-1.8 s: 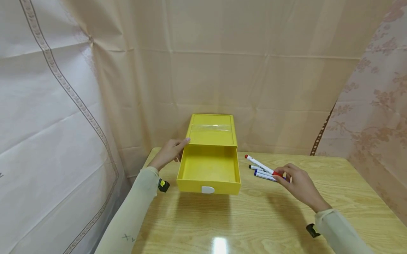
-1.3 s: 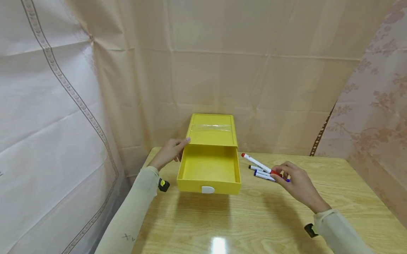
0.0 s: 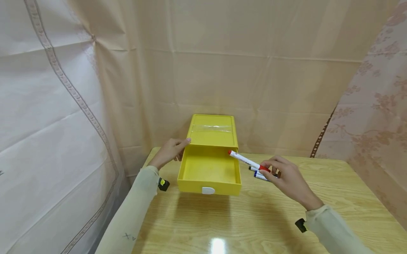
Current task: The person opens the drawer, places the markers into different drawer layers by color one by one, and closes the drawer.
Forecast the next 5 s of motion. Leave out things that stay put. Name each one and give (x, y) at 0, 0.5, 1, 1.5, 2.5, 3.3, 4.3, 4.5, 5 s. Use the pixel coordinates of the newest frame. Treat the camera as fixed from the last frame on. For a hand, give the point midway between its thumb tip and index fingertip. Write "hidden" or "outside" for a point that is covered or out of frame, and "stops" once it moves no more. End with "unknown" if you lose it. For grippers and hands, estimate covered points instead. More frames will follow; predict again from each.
white marker with red cap: (249, 162) (241, 162) (229, 163) (221, 165) (215, 176) hidden hidden hidden hidden
right hand: (261, 171) (253, 171) (243, 172) (235, 173) (227, 176) (246, 171) (244, 198) (237, 204) (222, 206)

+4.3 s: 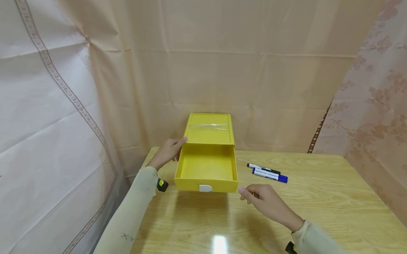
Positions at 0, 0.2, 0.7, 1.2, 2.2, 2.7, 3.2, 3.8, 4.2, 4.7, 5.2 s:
yellow drawer with white tab handle: (207, 171) (207, 171) (207, 171) (207, 171) (207, 169) (208, 166) (208, 163) (208, 159) (209, 158) stops
right hand: (241, 195) (234, 201) (219, 203) (213, 192) (207, 186) (208, 180) (209, 175) (209, 168) (209, 165) (209, 162) (209, 159)

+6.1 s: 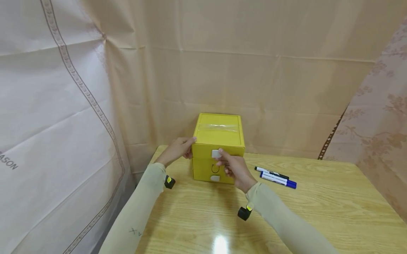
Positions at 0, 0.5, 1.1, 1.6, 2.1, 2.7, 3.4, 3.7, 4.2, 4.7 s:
yellow drawer with wire loop handle: (216, 167) (216, 167) (216, 167) (216, 167) (216, 167) (216, 167) (217, 166) (217, 167) (217, 170) (217, 175)
right hand: (218, 155) (218, 154) (219, 156) (225, 162) (228, 171) (221, 173) (217, 172) (217, 173) (216, 181) (216, 189)

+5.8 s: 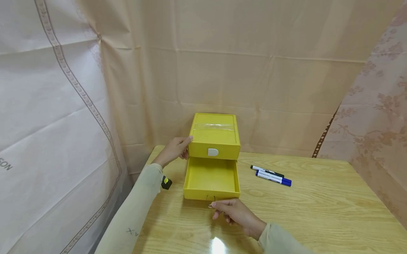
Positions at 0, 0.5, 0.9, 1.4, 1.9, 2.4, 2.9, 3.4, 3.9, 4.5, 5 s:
right hand: (213, 205) (215, 212) (228, 215) (248, 202) (270, 188) (282, 184) (283, 187) (278, 188) (277, 188) (280, 186) (281, 187)

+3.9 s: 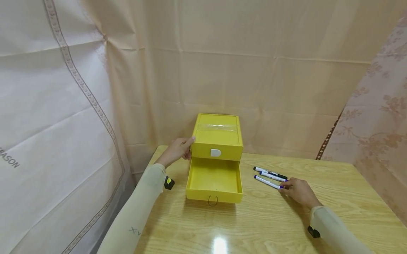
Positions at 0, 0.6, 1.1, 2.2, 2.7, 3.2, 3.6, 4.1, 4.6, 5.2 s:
white marker with blue cap: (272, 185) (274, 184) (276, 183) (276, 182) (275, 182) (272, 183) (269, 181) (266, 178) (260, 177) (248, 176)
right hand: (279, 189) (283, 188) (284, 189) (286, 189) (285, 189) (281, 189) (279, 188) (276, 186) (270, 184) (258, 183)

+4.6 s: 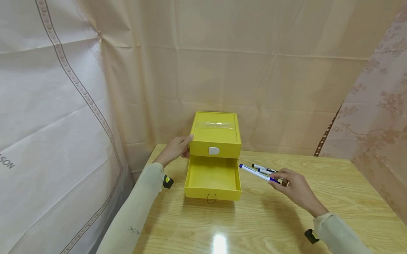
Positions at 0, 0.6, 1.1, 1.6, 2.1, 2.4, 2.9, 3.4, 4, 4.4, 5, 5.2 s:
white marker with blue cap: (259, 175) (246, 175) (237, 177) (229, 181) (228, 185) (226, 186) (224, 188) hidden hidden hidden hidden hidden
right hand: (269, 182) (257, 180) (247, 183) (240, 183) (235, 184) (232, 185) (235, 185) (234, 185) (246, 182) (257, 181) (273, 180) (277, 180)

